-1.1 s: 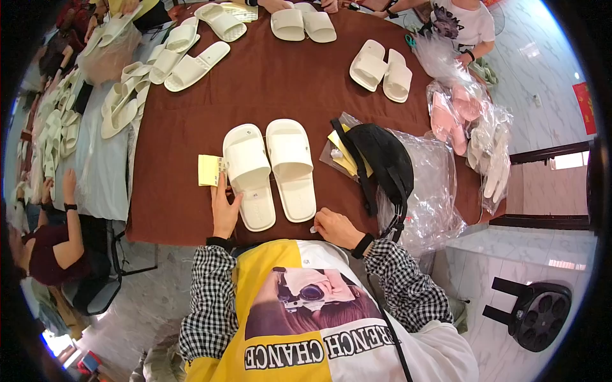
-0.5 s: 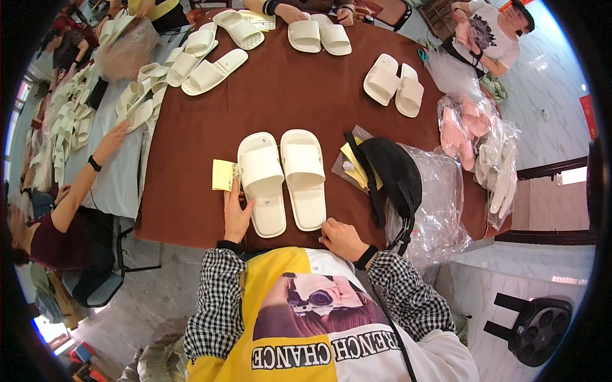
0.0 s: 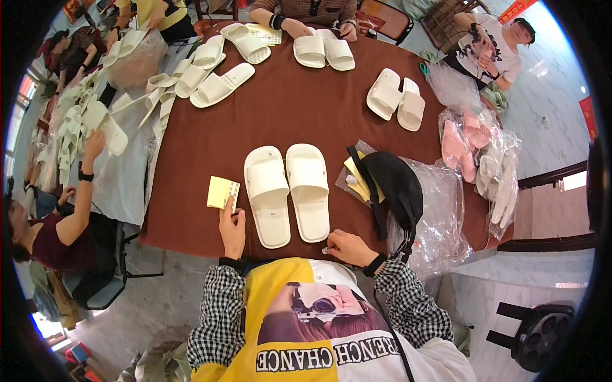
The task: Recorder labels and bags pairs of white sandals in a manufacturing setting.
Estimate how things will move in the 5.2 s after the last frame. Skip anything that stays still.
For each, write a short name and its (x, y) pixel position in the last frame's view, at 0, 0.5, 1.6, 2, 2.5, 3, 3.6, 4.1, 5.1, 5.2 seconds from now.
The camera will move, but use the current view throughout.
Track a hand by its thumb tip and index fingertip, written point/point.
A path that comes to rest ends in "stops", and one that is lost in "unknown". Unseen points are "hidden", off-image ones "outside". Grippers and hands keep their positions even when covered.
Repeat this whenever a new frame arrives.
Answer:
yellow sheet of size stickers: (223, 193) (227, 192) (239, 169) (242, 170) (233, 164) (234, 164) (236, 165) (218, 185) (282, 215) (282, 215)
left hand: (242, 212)/(232, 197) (241, 211)/(238, 199) (271, 190)/(247, 168) (272, 193)/(250, 170) (264, 183)/(243, 163) unknown
right hand: (329, 251)/(333, 245) (322, 211)/(322, 208) (279, 154)/(276, 152) (281, 152)/(283, 151) (339, 235)/(340, 233) (327, 251)/(331, 245) (327, 251)/(329, 244) (328, 251)/(331, 245) (297, 227)/(290, 209) (298, 224)/(292, 206)

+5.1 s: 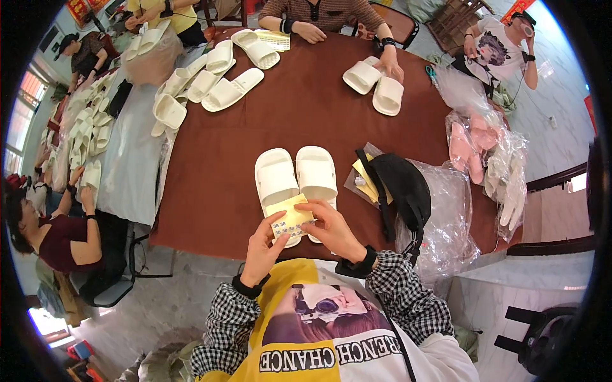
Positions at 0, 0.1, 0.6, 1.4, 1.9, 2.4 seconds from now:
yellow sheet of size stickers: (290, 216) (290, 216) (291, 215) (286, 219) (238, 226) (240, 230)
left hand: (287, 236)/(284, 212) (289, 235)/(283, 213) (289, 232)/(282, 218) (279, 234)/(273, 222) (234, 238)/(225, 228) (236, 242)/(227, 232)
right hand: (304, 228)/(297, 209) (306, 225)/(300, 207) (299, 231)/(294, 222) (307, 225)/(308, 218) (324, 210)/(324, 208) (322, 207)/(324, 206)

